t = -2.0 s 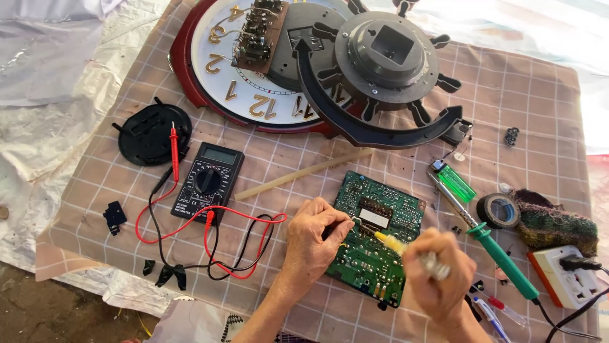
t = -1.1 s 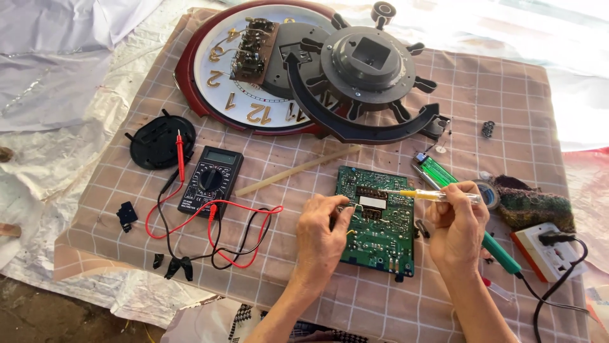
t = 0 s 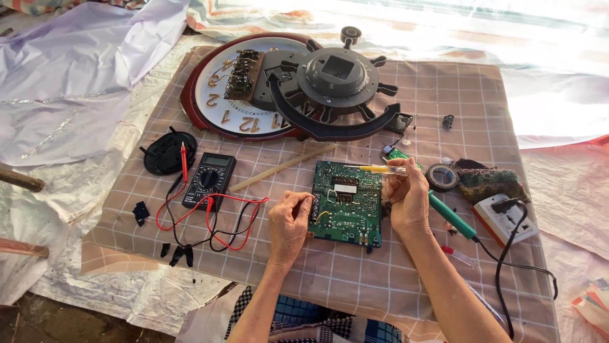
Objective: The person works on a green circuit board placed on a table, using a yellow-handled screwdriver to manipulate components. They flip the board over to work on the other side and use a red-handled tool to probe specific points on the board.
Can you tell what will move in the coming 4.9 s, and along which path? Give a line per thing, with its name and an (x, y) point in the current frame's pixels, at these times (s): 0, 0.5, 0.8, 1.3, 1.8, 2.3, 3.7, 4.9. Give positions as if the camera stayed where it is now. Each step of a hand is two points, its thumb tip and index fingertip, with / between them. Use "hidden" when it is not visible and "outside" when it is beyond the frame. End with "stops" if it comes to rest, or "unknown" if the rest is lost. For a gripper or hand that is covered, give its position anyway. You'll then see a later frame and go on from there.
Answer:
green and brown circuit board: (346, 203) (341, 201) (337, 202) (337, 200) (335, 189) (335, 183) (338, 179) (340, 181)
yellow screwdriver with clear handle: (383, 169) (381, 170) (378, 173) (375, 180) (362, 184) (354, 183) (357, 185) (342, 193)
right hand: (416, 159)/(393, 162) (414, 159)/(391, 163) (413, 161)/(389, 165) (410, 161)/(386, 170) (388, 162)/(372, 176) (375, 164)/(362, 178) (372, 176)/(362, 184) (348, 191)/(346, 197)

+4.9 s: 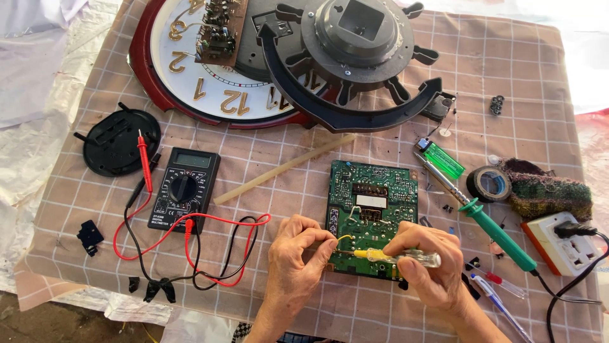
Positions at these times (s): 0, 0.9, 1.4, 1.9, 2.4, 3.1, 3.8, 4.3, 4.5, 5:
yellow screwdriver with clear handle: (385, 256) (386, 247) (433, 238) (400, 216) (399, 215) (420, 211) (403, 210) (413, 205) (407, 206) (448, 198)
left hand: (335, 245)/(335, 241) (338, 250)/(335, 245) (341, 256)/(337, 248) (337, 249)/(335, 241) (338, 248)/(337, 239) (347, 224)/(343, 216) (351, 210)/(347, 215) stops
right hand: (398, 260)/(389, 258) (388, 257)/(388, 247) (444, 235)/(432, 226) (419, 204)/(411, 201) (415, 204)/(408, 202) (439, 205)/(431, 200) (421, 199)/(412, 199) (436, 194)/(426, 195) (425, 195)/(416, 197) (471, 196)/(470, 187)

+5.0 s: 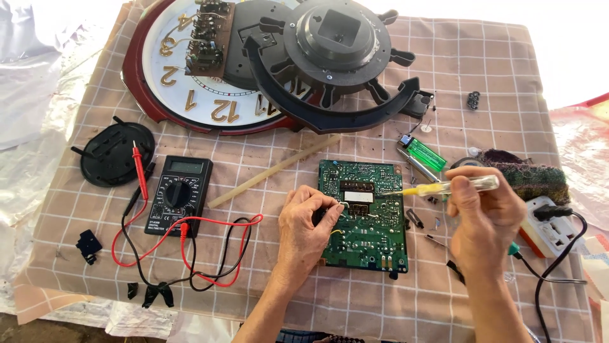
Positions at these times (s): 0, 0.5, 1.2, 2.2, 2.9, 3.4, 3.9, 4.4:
green and brown circuit board: (362, 215) (361, 217) (360, 218) (362, 219) (355, 270) (359, 295) (363, 322) (334, 299)
yellow screwdriver with clear handle: (436, 189) (443, 198) (429, 193) (484, 238) (492, 338) outside outside (479, 337)
left hand: (341, 209)/(337, 211) (341, 209)/(337, 211) (340, 211)/(338, 211) (353, 260)/(382, 225) (324, 314)/(333, 280) outside/(338, 300) outside/(357, 341) outside/(294, 303)
right hand: (457, 185)/(456, 177) (452, 193)/(454, 191) (413, 190)/(435, 189) (517, 265)/(508, 252) outside outside outside outside/(500, 342)

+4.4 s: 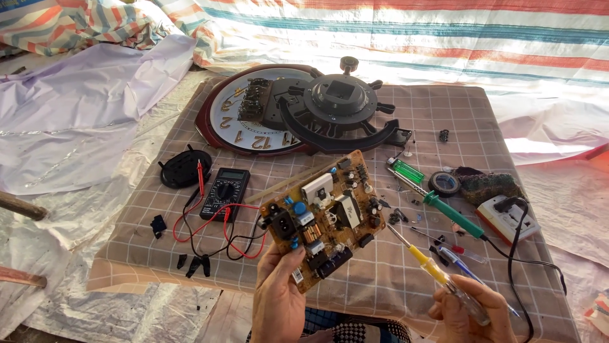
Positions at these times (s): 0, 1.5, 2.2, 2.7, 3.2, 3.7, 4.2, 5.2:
green and brown circuit board: (322, 219) (310, 222) (309, 228) (311, 229) (299, 222) (306, 226) (304, 227) (301, 224)
yellow screwdriver with clear handle: (436, 272) (418, 273) (416, 259) (415, 251) (422, 270) (380, 284) (376, 286) (357, 293)
left hand: (297, 253)/(297, 228) (288, 258)/(293, 234) (285, 270)/(286, 243) (289, 272)/(292, 245) (275, 262)/(275, 236) (285, 264)/(288, 239) (284, 264)/(291, 238) (285, 262)/(286, 239)
right hand: (449, 307)/(451, 275) (441, 299)/(440, 280) (433, 283)/(440, 267) (427, 273)/(439, 259) (449, 290)/(450, 275) (402, 310)/(412, 292) (397, 306)/(411, 285) (383, 319)/(388, 304)

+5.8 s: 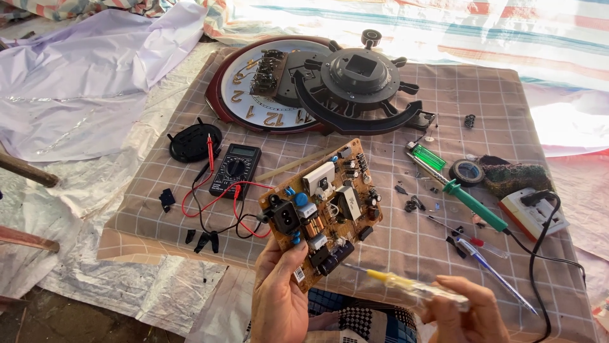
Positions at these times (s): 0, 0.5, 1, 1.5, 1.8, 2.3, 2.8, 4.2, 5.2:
green and brown circuit board: (321, 212) (329, 217) (333, 223) (337, 226) (334, 224) (341, 223) stops
yellow screwdriver with clear handle: (400, 284) (430, 264) (417, 247) (407, 237) (400, 239) (410, 236) (410, 242) stops
left hand: (299, 248)/(303, 223) (300, 252)/(302, 222) (304, 261)/(308, 230) (312, 264)/(314, 234) (316, 262)/(322, 232) (327, 268)/(332, 240) (327, 269)/(332, 239) (327, 267)/(333, 240) (328, 266)/(336, 244)
right hand: (441, 304)/(444, 284) (462, 299)/(470, 275) (447, 281)/(464, 263) (436, 266)/(454, 252) (420, 267)/(441, 250) (424, 262)/(456, 250) (441, 266)/(463, 267) (447, 282)/(466, 277) (447, 282)/(460, 270)

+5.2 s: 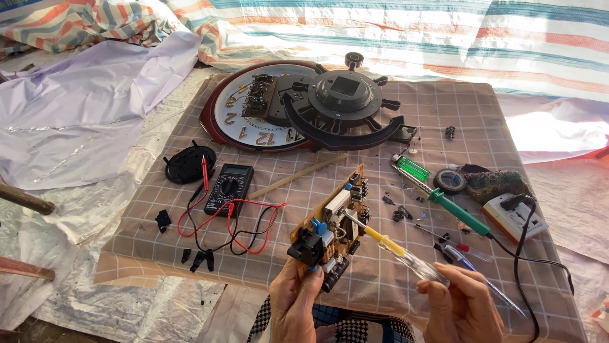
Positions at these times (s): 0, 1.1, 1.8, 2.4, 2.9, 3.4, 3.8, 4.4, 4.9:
green and brown circuit board: (331, 232) (332, 233) (333, 234) (332, 235) (331, 238) (334, 241) (336, 226) (341, 200) (336, 199)
yellow screwdriver with clear handle: (394, 249) (394, 249) (397, 248) (399, 248) (396, 251) (400, 251) (392, 247) (392, 218) (383, 210)
left hand: (318, 274)/(326, 252) (320, 273)/(325, 248) (321, 272)/(325, 243) (315, 272)/(323, 248) (315, 281)/(321, 250) (317, 278)/(322, 248) (322, 259)/(327, 233) (327, 235)/(328, 215) (322, 227)/(326, 212)
right hand: (431, 283)/(443, 271) (424, 290)/(445, 274) (427, 286)/(445, 270) (430, 285)/(445, 263) (438, 289)/(432, 281) (436, 277)/(436, 276) (428, 279)/(429, 264) (424, 235)/(427, 225) (406, 228)/(414, 216)

